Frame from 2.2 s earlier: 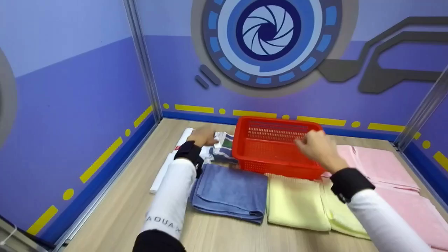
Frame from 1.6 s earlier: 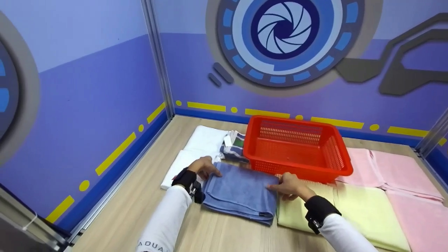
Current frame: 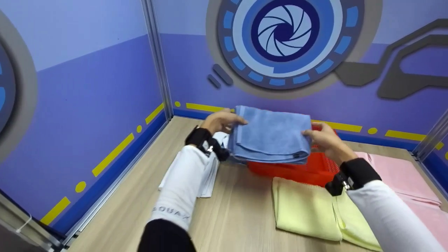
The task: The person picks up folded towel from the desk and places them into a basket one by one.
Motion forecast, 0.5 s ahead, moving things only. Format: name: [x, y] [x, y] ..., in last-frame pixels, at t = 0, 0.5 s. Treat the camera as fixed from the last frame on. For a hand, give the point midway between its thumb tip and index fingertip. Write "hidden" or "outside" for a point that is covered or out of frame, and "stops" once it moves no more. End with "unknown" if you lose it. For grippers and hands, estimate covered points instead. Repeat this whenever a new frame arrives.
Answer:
folded blue towel: [270, 135] [286, 141]
left hand: [242, 122] [260, 131]
right hand: [308, 131] [312, 139]

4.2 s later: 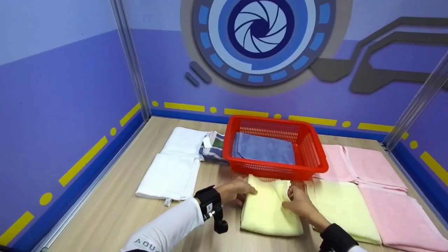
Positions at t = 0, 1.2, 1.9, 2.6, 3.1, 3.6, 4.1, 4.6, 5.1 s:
folded yellow towel: [270, 206] [292, 136] [293, 129] [296, 124] [307, 134] stops
folded yellow towel: [344, 209] [344, 209] [344, 209] [344, 209] [344, 209] [348, 204] [328, 210] [300, 205] [297, 202]
left hand: [258, 196] [275, 128] [274, 133] unknown
right hand: [290, 203] [314, 134] [308, 136] [315, 140] [365, 194] [355, 208] [334, 211] [314, 202] [313, 207]

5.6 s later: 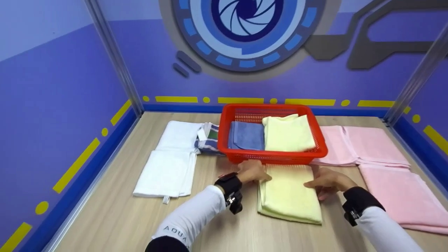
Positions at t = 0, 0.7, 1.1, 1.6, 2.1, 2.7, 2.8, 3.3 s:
folded yellow towel: [289, 194] [280, 192] [279, 192] [279, 194] [282, 189] [273, 146] [271, 137] [257, 122]
left hand: [266, 180] [254, 178] [258, 178] [260, 182] [266, 179] [254, 135] [253, 129] [240, 114]
right hand: [310, 188] [305, 189] [302, 188] [302, 196] [302, 186] [297, 143] [295, 134] [277, 124]

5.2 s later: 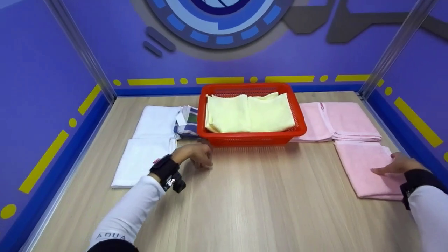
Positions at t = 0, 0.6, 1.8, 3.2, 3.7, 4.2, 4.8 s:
folded pink towel: [370, 169] hidden [265, 149] [269, 111] stops
left hand: [212, 169] [242, 174] [247, 132] [254, 112] [245, 115] [216, 165] [215, 169]

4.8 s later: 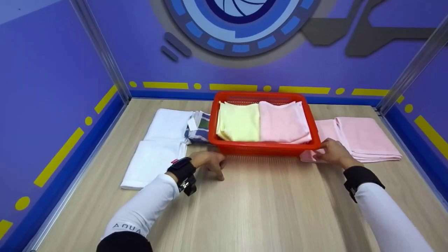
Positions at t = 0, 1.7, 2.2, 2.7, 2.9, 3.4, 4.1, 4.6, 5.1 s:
folded pink towel: [325, 135] hidden [333, 171] [329, 192] [317, 194] [266, 188] [262, 187] [256, 183] [248, 114]
left hand: [224, 177] [225, 176] [224, 176] [234, 183] [246, 186] [246, 178] [245, 180] [240, 169] [231, 110]

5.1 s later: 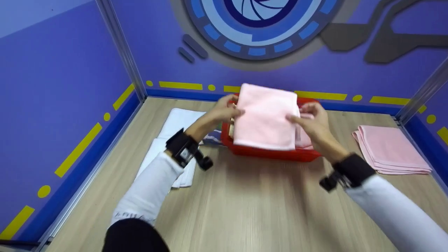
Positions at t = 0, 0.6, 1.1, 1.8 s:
folded pink towel: [266, 117] [257, 118] [255, 123] [255, 122]
left hand: [246, 112] [241, 112] [241, 120] [241, 120]
right hand: [294, 119] [278, 118] [273, 127] [271, 128]

